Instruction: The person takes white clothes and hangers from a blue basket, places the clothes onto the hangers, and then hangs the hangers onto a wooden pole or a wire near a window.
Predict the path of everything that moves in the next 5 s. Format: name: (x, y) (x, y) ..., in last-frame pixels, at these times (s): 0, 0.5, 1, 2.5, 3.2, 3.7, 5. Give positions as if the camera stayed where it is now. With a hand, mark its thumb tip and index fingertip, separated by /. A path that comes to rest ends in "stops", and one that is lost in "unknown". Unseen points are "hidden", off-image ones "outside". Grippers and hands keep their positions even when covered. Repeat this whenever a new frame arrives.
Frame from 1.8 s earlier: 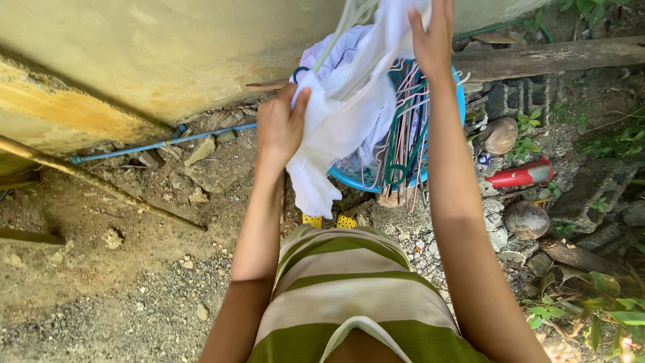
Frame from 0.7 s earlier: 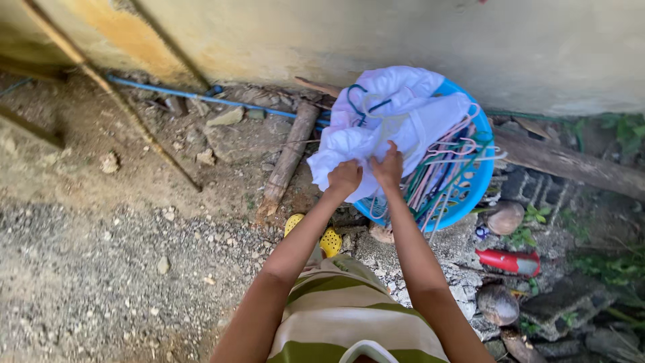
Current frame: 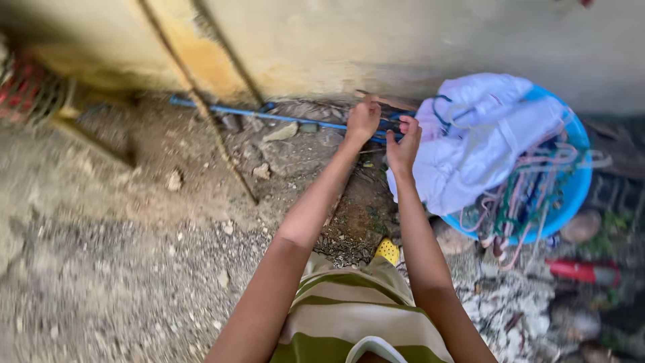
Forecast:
white T-shirt: (474, 159) (465, 140) (492, 136) (468, 26) (175, 133) outside outside
white plastic hanger: (469, 142) (465, 118) (607, 75) hidden outside outside outside
long wooden pole: (197, 101) (197, 101) (197, 101) (197, 101) (197, 101) (197, 101) outside
left hand: (377, 108)/(375, 99) (448, 131)/(443, 127) (449, 128)/(441, 118) (445, 11)/outside (151, 14)/(187, 12) outside outside
right hand: (392, 132)/(406, 118) (430, 159)/(450, 146) (530, 114)/(538, 100) outside (183, 30)/(185, 9) outside outside

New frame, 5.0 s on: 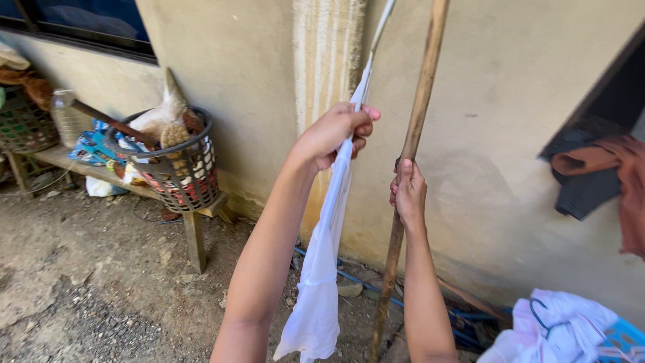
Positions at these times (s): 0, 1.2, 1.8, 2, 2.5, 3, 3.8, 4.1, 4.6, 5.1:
white T-shirt: (321, 262) outside (284, 277) (290, 268) (317, 280) (362, 288) (463, 301) (460, 305) (482, 288) (598, 166)
white plastic hanger: (367, 76) (349, 194) (336, 122) (363, 126) (400, 142) (563, 145) outside outside outside hidden
long wooden pole: (408, 161) (382, 340) (364, 301) (375, 289) (360, 288) outside outside outside outside outside
left hand: (370, 118)/(374, 118) (364, 214)/(369, 223) (348, 144)/(358, 146) (374, 153)/(379, 157) (399, 175)/(406, 180) (521, 190)/(538, 192) outside/(625, 231) (624, 227)/(598, 223) outside/(644, 191) outside
right hand: (409, 161)/(396, 174) (392, 319)/(382, 314) outside outside (386, 352)/(378, 336) outside/(498, 362) outside outside outside outside

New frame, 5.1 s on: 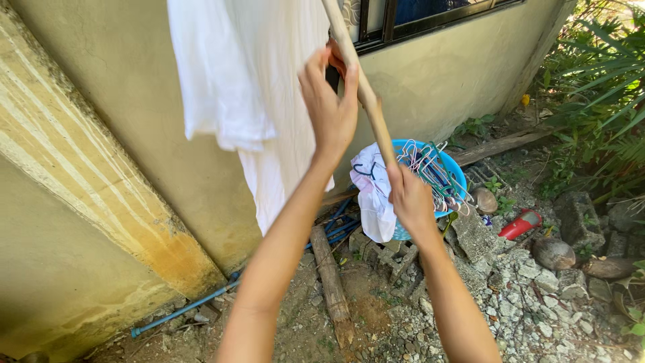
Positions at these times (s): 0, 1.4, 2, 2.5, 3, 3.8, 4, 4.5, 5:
white T-shirt: (257, 91) outside outside hidden hidden hidden hidden hidden hidden
long wooden pole: (375, 116) (377, 118) (366, 116) (363, 112) (358, 107) (361, 111) (368, 114) (402, 121) (491, 94)
left hand: (355, 63)/(333, 46) (374, 92)/(383, 85) outside outside outside outside outside outside outside/(514, 12)
right hand: (390, 167)/(388, 182) outside outside outside outside outside outside outside (491, 116)/(496, 99)

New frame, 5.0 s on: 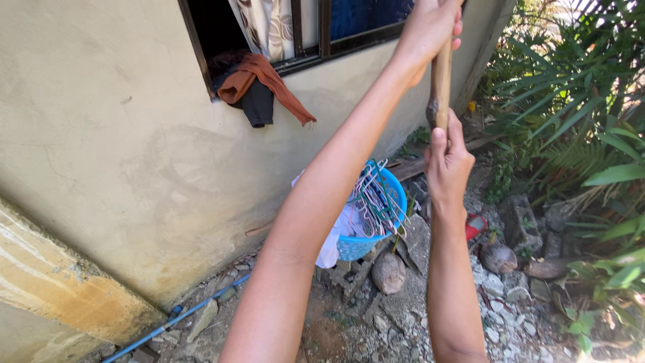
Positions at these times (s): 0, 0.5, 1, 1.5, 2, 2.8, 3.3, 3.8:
white polo shirt with striped cuffs: (328, 247) (328, 247) (328, 247) (328, 247) (328, 247) (321, 222) (318, 220) (310, 224)
dark blue plastic hanger: (278, 181) (278, 181) (278, 181) (278, 181) (278, 181) (320, 224) (325, 230) (286, 193)
long wooden pole: (439, 101) (459, 180) (401, 232) (337, 231) (335, 205) (332, 209) (338, 204) (320, 221)
left hand: outside/(460, 12) (463, 79)/(456, 91) (412, 220)/(413, 243) (349, 237)/(358, 248) (342, 231)/(342, 228) (338, 234)/(323, 230) (338, 226)/(333, 230) (293, 210)/(289, 214)
right hand: (439, 126)/(444, 107) (476, 279)/(484, 263) (439, 329)/(439, 327) (366, 278)/(367, 276) (345, 227)/(350, 226) (341, 225)/(348, 230) (343, 213)/(346, 213) (306, 186)/(302, 196)

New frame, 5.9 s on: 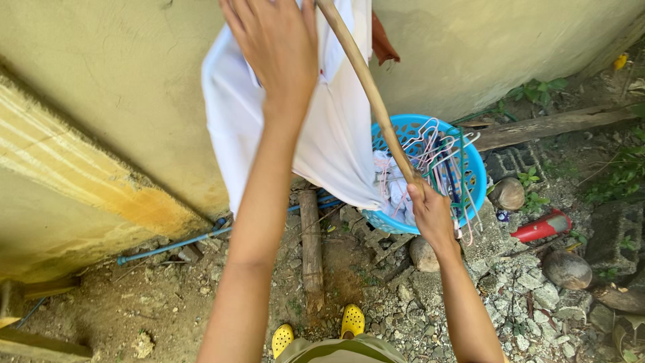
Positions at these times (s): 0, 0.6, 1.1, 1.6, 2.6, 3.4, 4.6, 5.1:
white polo shirt with striped cuffs: (322, 131) (276, 49) outside outside outside outside hidden hidden
long wooden pole: (383, 121) (419, 107) (404, 42) (353, 72) (309, 124) (309, 77) (228, 39) (286, 48)
left hand: (309, 9)/outside outside unknown
right hand: (410, 186)/(410, 181) (433, 186)/(438, 183) (416, 101)/(406, 125) outside/(323, 30) outside/(229, 42) (280, 53)/(280, 63) outside outside

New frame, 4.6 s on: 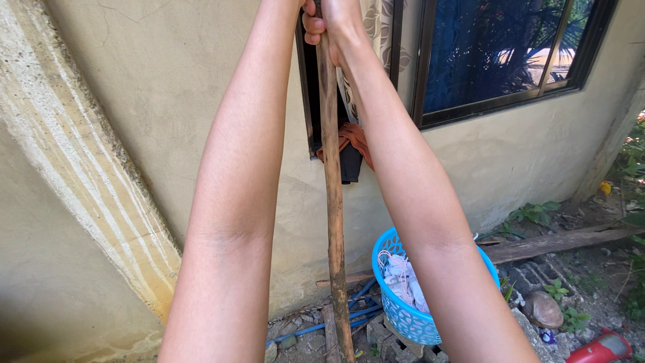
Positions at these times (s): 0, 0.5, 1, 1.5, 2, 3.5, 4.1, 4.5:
long wooden pole: (334, 182) (365, 184) (428, 211) (452, 290) (307, 312) outside stops
right hand: outside/(312, 5) (369, 5)/(355, 40) (449, 84)/(423, 103) (498, 219)/(467, 210) (289, 244)/(285, 251) (370, 307)/(367, 299) (432, 316)/(427, 312) (452, 324)/(446, 318)

